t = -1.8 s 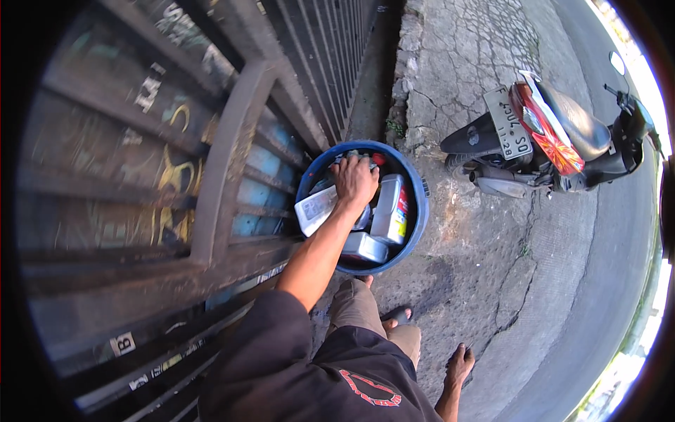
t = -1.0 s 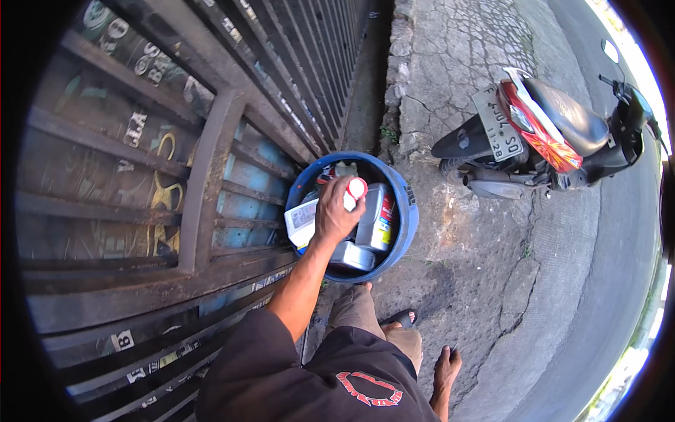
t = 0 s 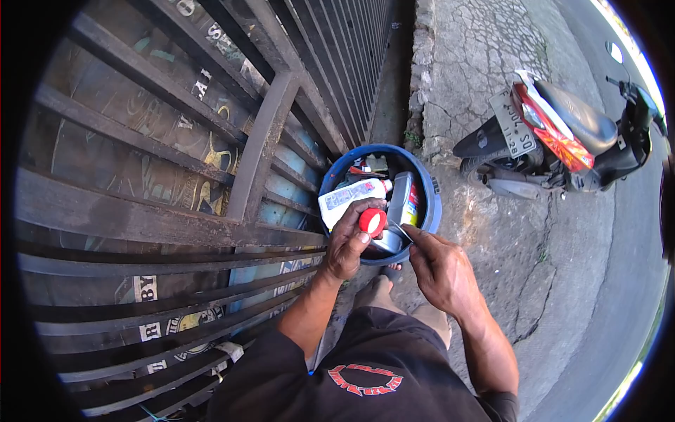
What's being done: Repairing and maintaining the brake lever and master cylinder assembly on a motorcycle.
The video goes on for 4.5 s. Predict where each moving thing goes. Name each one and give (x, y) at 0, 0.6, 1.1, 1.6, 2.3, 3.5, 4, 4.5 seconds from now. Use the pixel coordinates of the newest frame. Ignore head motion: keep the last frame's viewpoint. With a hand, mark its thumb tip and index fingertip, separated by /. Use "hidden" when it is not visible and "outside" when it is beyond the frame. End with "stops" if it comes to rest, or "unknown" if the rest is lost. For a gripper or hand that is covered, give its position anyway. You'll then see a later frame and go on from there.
red plastic bottle cap: (372, 222) (385, 227) (373, 217) (357, 208) (348, 319) outside outside outside
small screwdriver with black and yellow handle: (402, 231) (401, 231) (381, 235) (397, 220) hidden outside outside outside
left hand: (366, 235)/(379, 204) (383, 234)/(393, 220) (361, 205)/(383, 217) (367, 209)/(354, 198) (335, 316)/(356, 312) outside outside outside
right hand: (414, 249)/(407, 228) (413, 246)/(404, 235) (388, 243)/(375, 243) (396, 229)/(397, 233) (380, 317)/(388, 321) outside outside outside

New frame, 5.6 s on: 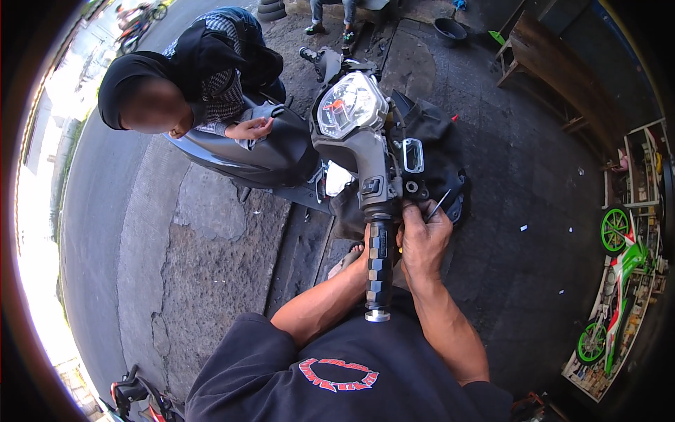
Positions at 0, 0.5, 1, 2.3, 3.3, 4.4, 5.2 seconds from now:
small screwdriver with black and yellow handle: (437, 207) hidden hidden (423, 204) (437, 209) (437, 219) (425, 234)
brake master cylinder piston with spring: hidden (419, 211) (415, 212) hidden (412, 205) (411, 214) (403, 218)
left hand: (385, 206)/(403, 214) (382, 205)/(406, 217) (386, 204)/(407, 213) (394, 205)/(411, 204) (393, 201)/(415, 200) (399, 197)/(418, 193) (387, 191)/(413, 185)
right hand: (406, 205)/(401, 209) (419, 214)/(407, 230) (416, 217)/(409, 226) (439, 207)/(451, 205) (410, 209)/(412, 220) (407, 220)/(408, 225) (400, 228)/(403, 232)

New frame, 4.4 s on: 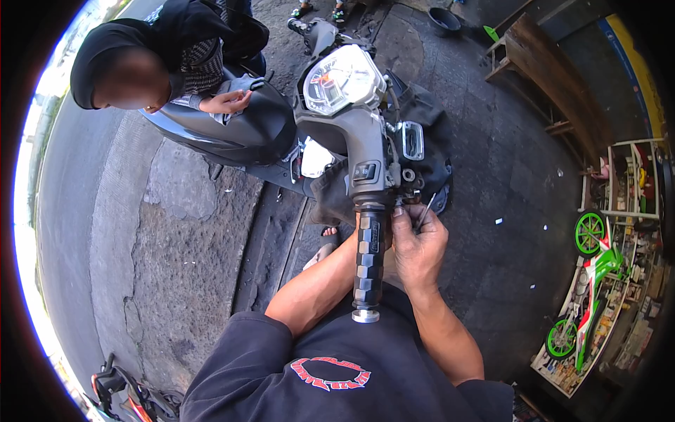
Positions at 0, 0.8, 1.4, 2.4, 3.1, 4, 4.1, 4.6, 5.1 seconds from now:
small screwdriver with black and yellow handle: (426, 210) (413, 226) (420, 228) (412, 228) (415, 225) stops
right hand: (395, 210)/(395, 214) (387, 218)/(390, 222) (391, 218)/(394, 221) (384, 219)/(387, 220) (390, 215)/(391, 216) (397, 208)/(396, 214) stops

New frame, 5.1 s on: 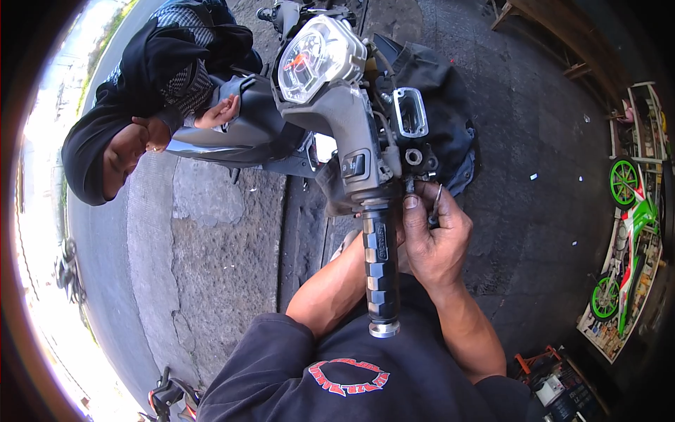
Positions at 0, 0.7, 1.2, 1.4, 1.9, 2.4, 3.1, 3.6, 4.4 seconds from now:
small screwdriver with black and yellow handle: (436, 205) (442, 195) (445, 194) (439, 198) (431, 234) (422, 231) (426, 218) (430, 200) (433, 208)
left hand: (397, 164)/(419, 155) (400, 163)/(427, 157) (404, 165)/(426, 160) (399, 166)/(420, 161) (360, 152)/(400, 139) (361, 152)/(397, 135) (357, 157)/(391, 151) (351, 176)/(389, 172) (357, 182)/(394, 179)
right hand: (409, 198)/(411, 192) (413, 190)/(413, 190) (417, 187)/(413, 189) (413, 193)/(411, 192) (413, 222)/(418, 213) (410, 221)/(416, 210) (404, 206)/(410, 194) (398, 193)/(402, 191) (400, 201)/(403, 200)

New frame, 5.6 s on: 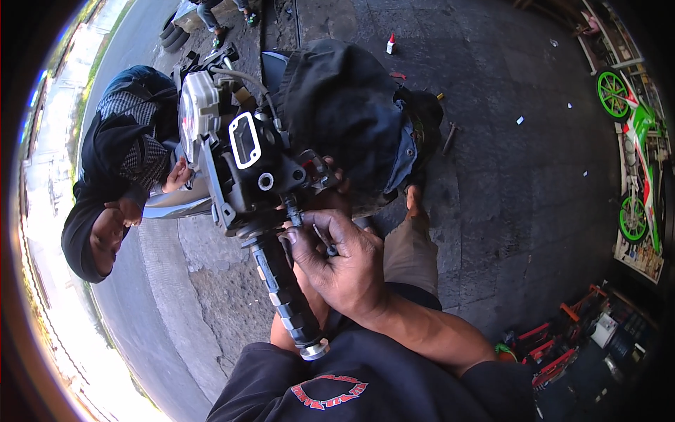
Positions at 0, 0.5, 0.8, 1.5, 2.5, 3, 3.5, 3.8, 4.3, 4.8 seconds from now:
small screwdriver with black and yellow handle: (324, 241) (350, 245) (366, 217) (364, 215) (372, 207) (376, 208) (370, 219) (369, 206) (366, 201) (368, 200)
brake master cylinder piston with spring: (294, 214) (299, 219) (308, 214) (310, 220) (311, 215) (312, 216) (305, 215) (304, 205) (306, 202) (301, 208)
left hand: (277, 222)/(311, 207) (287, 222)/(320, 210) (300, 211)/(333, 200) (313, 202)/(345, 192) (320, 197)/(350, 188) (322, 195)/(351, 187) (318, 196)/(346, 188) (313, 196)/(341, 188) (313, 194)/(341, 186) (313, 186)/(340, 178)
right hand: (294, 235)/(304, 220) (307, 240)/(314, 229) (328, 225)/(323, 230) (337, 220)/(325, 226) (335, 216)/(325, 206) (334, 220)/(333, 201) (325, 228)/(329, 203) (321, 219)/(326, 196) (321, 213)/(325, 193) (321, 217)/(330, 186)

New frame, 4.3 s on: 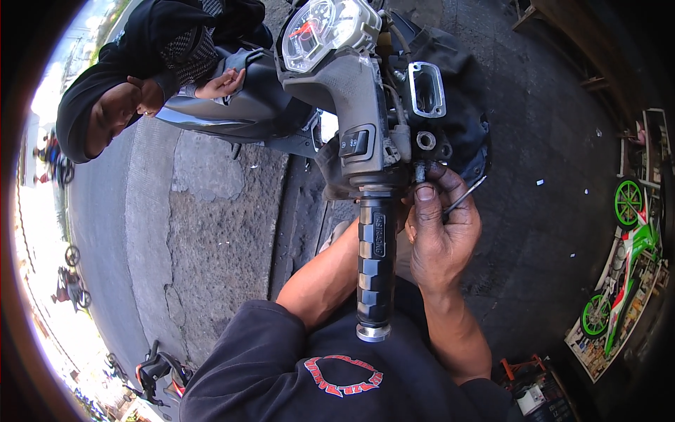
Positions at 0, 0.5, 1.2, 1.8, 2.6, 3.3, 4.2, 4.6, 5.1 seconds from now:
right hand: (417, 189)/(421, 171) (415, 192)/(436, 167) (421, 191)/(454, 143) (419, 190)/(445, 142) (416, 194)/(445, 156) (421, 197)/(443, 141) (423, 193)/(444, 143) (424, 189)/(445, 139) (429, 174)/(445, 126)

